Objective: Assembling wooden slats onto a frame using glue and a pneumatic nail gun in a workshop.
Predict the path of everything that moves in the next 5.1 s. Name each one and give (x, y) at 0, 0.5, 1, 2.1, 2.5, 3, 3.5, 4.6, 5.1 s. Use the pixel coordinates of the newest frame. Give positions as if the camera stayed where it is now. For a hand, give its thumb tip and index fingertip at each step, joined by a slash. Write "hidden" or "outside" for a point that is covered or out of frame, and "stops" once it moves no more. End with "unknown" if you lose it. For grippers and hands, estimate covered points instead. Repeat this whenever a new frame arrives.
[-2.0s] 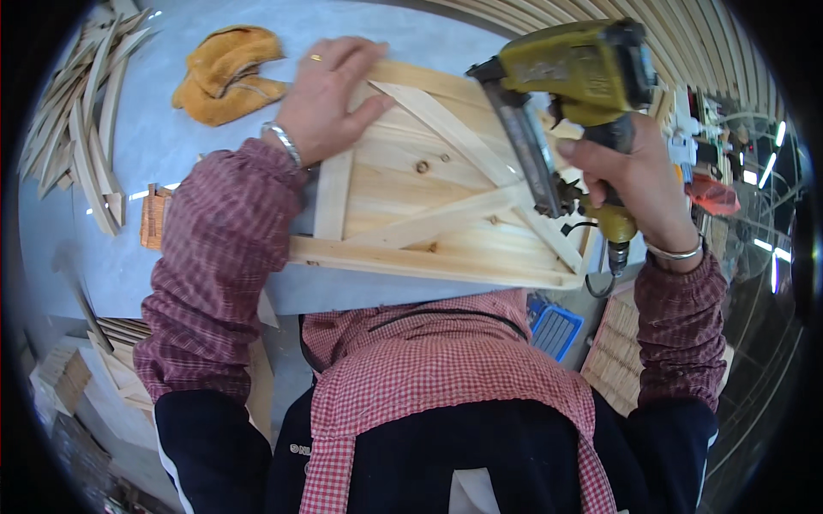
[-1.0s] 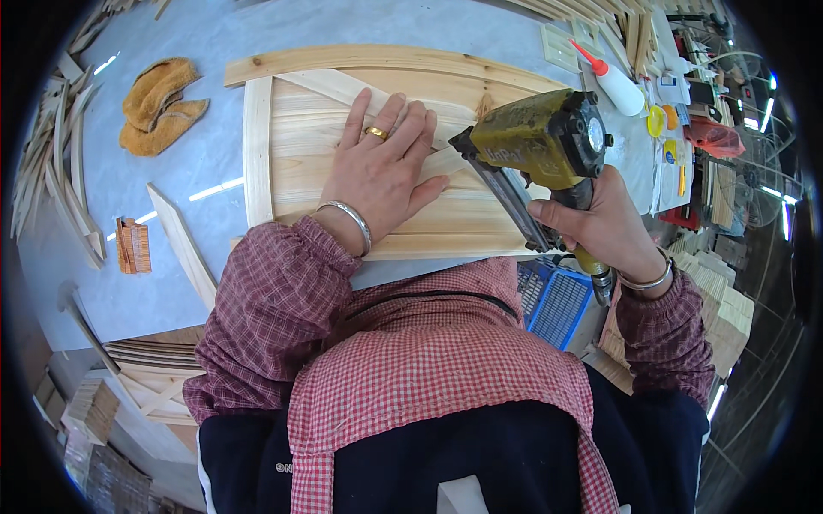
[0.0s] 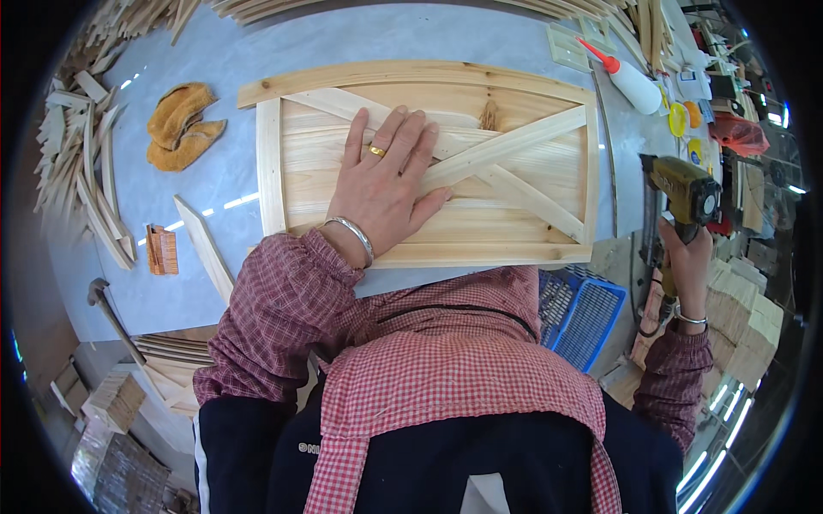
yellow-green pneumatic nail gun: (682, 206) (665, 184) (659, 164) (660, 183) stops
wooden panel with X brace: (431, 164) (431, 164) (431, 164) (464, 163) (484, 164) (338, 348) (230, 459) (177, 416) (177, 416)
left hand: (446, 188)/(433, 130) (430, 199)/(428, 160) (229, 270)/(217, 252) unknown
right hand: (662, 222)/(667, 221) (659, 195)/(676, 187) (652, 173)/(671, 168) (563, 224)/(581, 212) (586, 237)/(579, 227) (571, 218)/(562, 223) (512, 251)/(518, 267) unknown

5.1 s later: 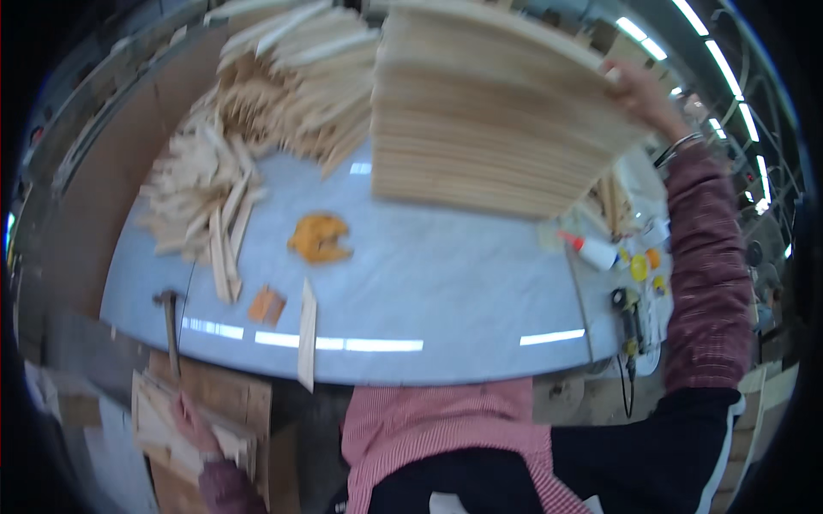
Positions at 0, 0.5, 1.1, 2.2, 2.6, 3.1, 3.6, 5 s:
framed knotty pine panel: (508, 36) (516, 286) (467, 320) stops
white glue bottle with red nozzle: (594, 251) (594, 251) (594, 251) (595, 253) (594, 252) (586, 248) (634, 286) (635, 326)
long pointed wooden slat: hidden hidden hidden (331, 118) (338, 99) (339, 131) (343, 180) (464, 320)
left hand: (185, 402)/(183, 394) (289, 335)/(308, 318) (372, 330)/(352, 317) (324, 126)/(318, 119) (324, 106)/(323, 106) (233, 131)/(229, 120) (302, 323)/(300, 324) (433, 339)/(437, 325)
right hand: (611, 96)/(604, 65) (621, 360)/(615, 334) (511, 386)/(507, 357) (611, 274)/(616, 249) (597, 270)/(605, 248) (586, 268)/(592, 245) (628, 294)/(629, 288) (653, 329)/(634, 309)

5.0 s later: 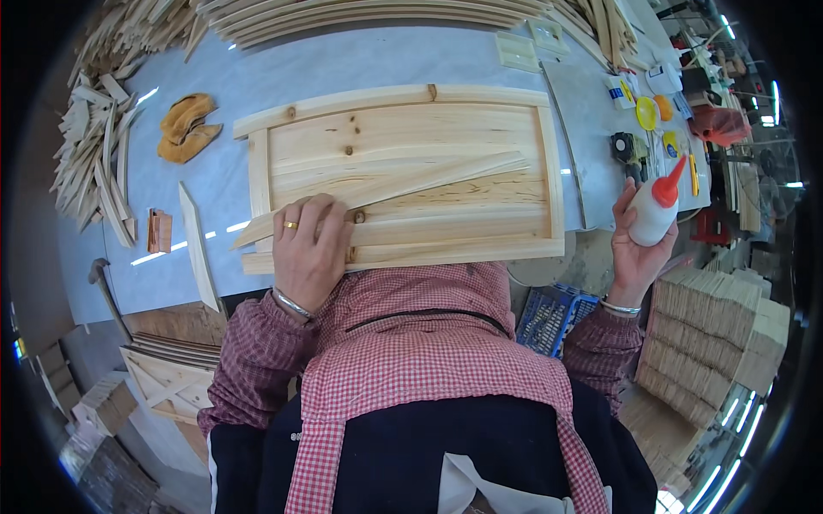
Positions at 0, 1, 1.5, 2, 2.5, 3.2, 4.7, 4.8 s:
white glue bottle with red nozzle: (653, 212) (675, 203) (636, 188) (727, 292) (672, 299) (671, 294) (706, 157) (707, 152)
long pointed wooden slat: (386, 190) (363, 168) (234, 25) (620, 89) (565, 142) (554, 130) (570, 141) (567, 142)
left hand: (344, 225)/(342, 205) (362, 179)/(355, 153) (228, 137)/(219, 78) (604, 85)/(613, 24) (587, 99)/(593, 94) (570, 77)/(578, 79) (562, 112)/(574, 100) (558, 114)/(569, 102)
right hand: (675, 222)/(651, 182) (701, 224)/(705, 198) (653, 194)/(632, 170) (712, 295)/(700, 246) (665, 292)/(650, 252) (663, 288)/(654, 249) (704, 160)/(701, 158) (705, 153)/(702, 153)

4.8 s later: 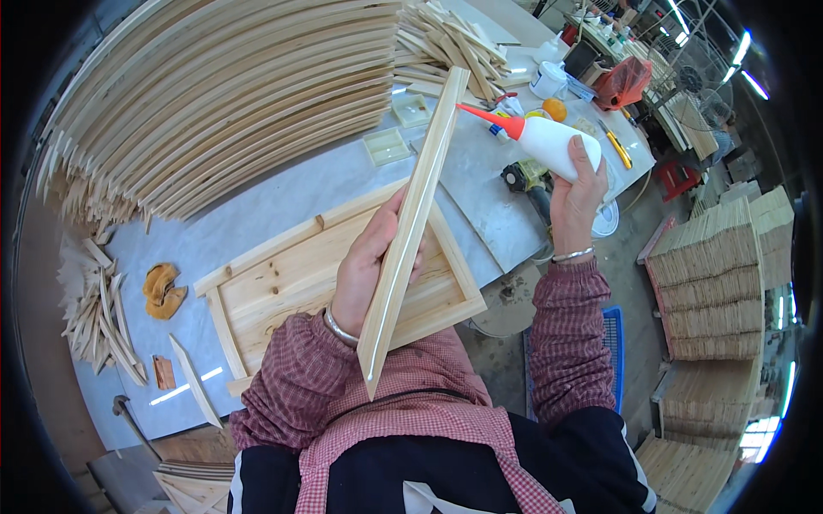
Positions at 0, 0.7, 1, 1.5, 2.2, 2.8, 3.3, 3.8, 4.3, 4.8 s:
white glue bottle with red nozzle: (553, 145) (540, 147) (475, 201) (478, 205) (496, 191) (496, 190) (496, 192) (501, 195) stops
long pointed wooden slat: (413, 225) (337, 198) (326, 277) (329, 278) (335, 294) (341, 292) (348, 283) stops
short pale angled wooden slat: (194, 382) (194, 382) (194, 382) (194, 382) (194, 382) (194, 382) (194, 382) (195, 382) (144, 332) (193, 353)
left hand: (386, 211)/(409, 186) (309, 255)/(308, 222) (284, 321)/(284, 289) (313, 303)/(313, 275) (335, 302)/(327, 279) (342, 303)/(332, 279) (201, 358)/(185, 350) (187, 387)/(177, 370) (163, 366)/(153, 348) (197, 375)/(186, 368)
right hand: (578, 138)/(583, 136) (576, 145)/(555, 134) (508, 193)/(480, 184) (508, 198)/(481, 185) (512, 188)/(493, 174) (513, 188)/(493, 175) (511, 186)/(491, 176) (517, 187)/(496, 177) stops

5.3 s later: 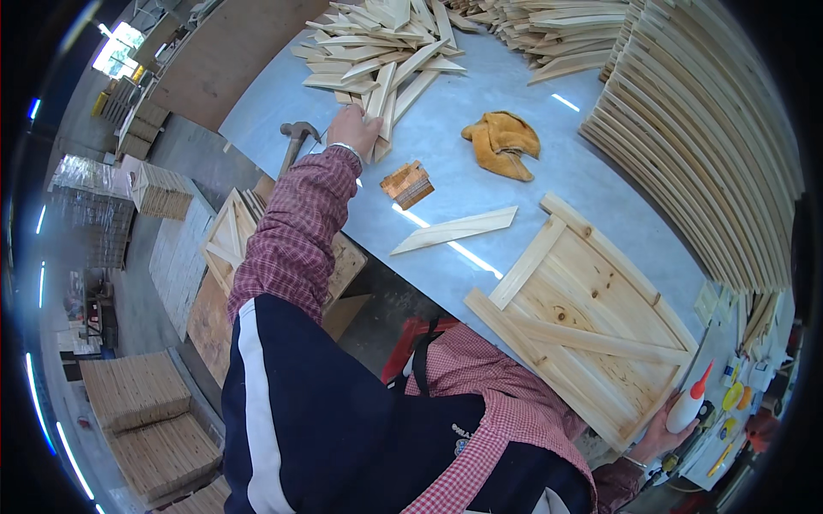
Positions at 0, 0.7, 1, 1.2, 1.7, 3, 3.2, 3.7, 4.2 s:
white glue bottle with red nozzle: (685, 409) (683, 407) (678, 423) (675, 430) (664, 427) (663, 430) (678, 424) (706, 405) (671, 410)
short angled wooden slat: (379, 103) (549, 225) (620, 310) (628, 302) (628, 318) (646, 347) (648, 356) (646, 375) (627, 409)
left hand: (378, 114)/(358, 111) (502, 237)/(513, 213) (577, 290)/(602, 278) (610, 311)/(613, 296) (619, 297)/(638, 313) (641, 319)/(648, 341) (641, 330)/(643, 358) (635, 358)/(638, 376) (606, 393)/(629, 393)
right hand: (698, 418)/(694, 399) (694, 421)/(690, 397) (689, 439)/(690, 416) (688, 447)/(689, 425) (681, 447)/(688, 421) (675, 452)/(696, 427) (688, 443)/(707, 425) (716, 423)/(724, 413) (684, 428)/(682, 415)

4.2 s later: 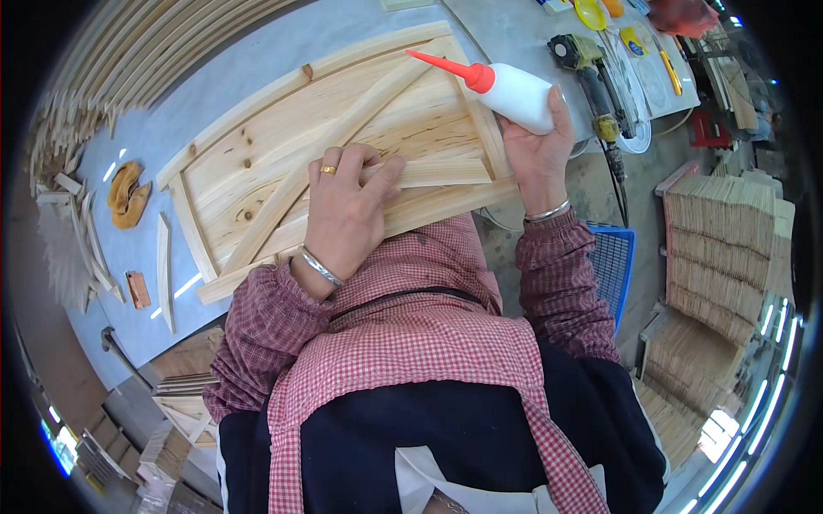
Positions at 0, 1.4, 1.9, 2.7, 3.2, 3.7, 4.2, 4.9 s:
white glue bottle with red nozzle: (514, 95) (530, 100) (558, 90) (531, 77) (534, 95) (537, 114) (526, 112) (429, 156)
short angled wooden slat: (418, 172) (417, 172) (284, 206) stops
short angled wooden slat: (79, 237) (79, 237) (79, 237) (79, 217) (154, 231) (204, 226) (187, 208) (215, 185)
left hand: (386, 189)/(403, 158) (418, 174)/(428, 153) (158, 174)/(146, 160) (97, 234)/(90, 236) (159, 240)/(167, 221) (206, 251)/(197, 236) (173, 228)/(168, 204) (193, 159)/(219, 148)
right hand: (556, 89)/(538, 82) (562, 95)/(531, 80) (590, 81)/(555, 70) (565, 62)/(535, 54) unknown

